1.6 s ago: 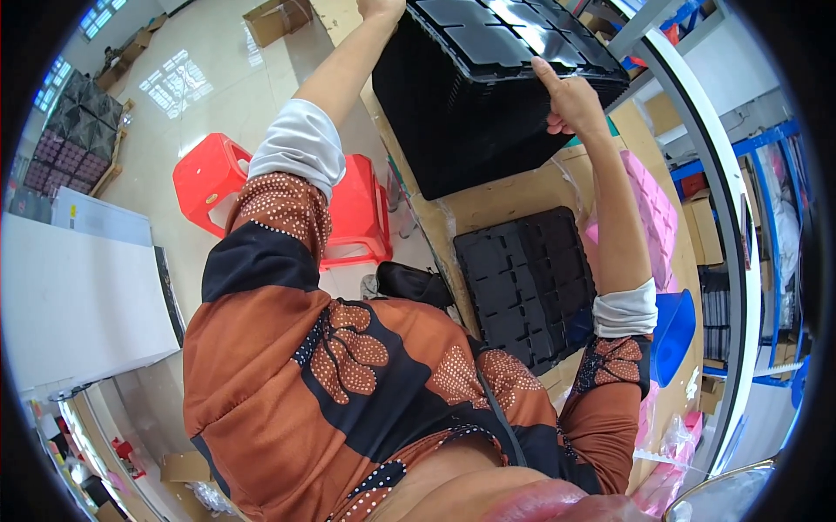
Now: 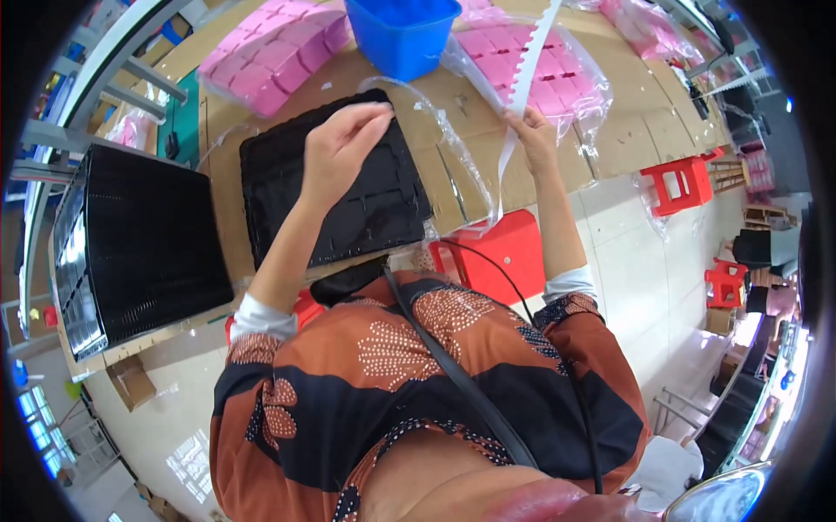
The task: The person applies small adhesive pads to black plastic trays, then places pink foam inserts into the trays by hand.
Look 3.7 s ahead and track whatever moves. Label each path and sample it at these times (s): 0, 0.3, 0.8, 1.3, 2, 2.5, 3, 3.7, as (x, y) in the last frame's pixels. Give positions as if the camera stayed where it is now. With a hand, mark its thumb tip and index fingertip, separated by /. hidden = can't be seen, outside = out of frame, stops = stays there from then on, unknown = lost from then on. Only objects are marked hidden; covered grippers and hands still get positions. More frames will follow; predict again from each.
white notched adhesive backing strip: (524, 81) (504, 89) (440, 87) (369, 123) (371, 128) (371, 145) (343, 193) (353, 171)
small adhesive pad: hidden hidden hidden hidden hidden (408, 149) (394, 205) hidden
left hand: (377, 124)/(381, 111) (466, 119)/(456, 91) (425, 106)/(415, 96) (371, 105)/(370, 106) (372, 117)/(372, 126) (357, 118)/(363, 124) (350, 157)/(351, 169) (358, 155)/(358, 159)
right hand: (506, 115)/(513, 103) (471, 135)/(465, 132) (406, 158)/(409, 155) (361, 191)/(372, 160) (373, 134)/(376, 119) (375, 149)/(380, 141) (396, 199)/(397, 197) (395, 200)/(398, 180)

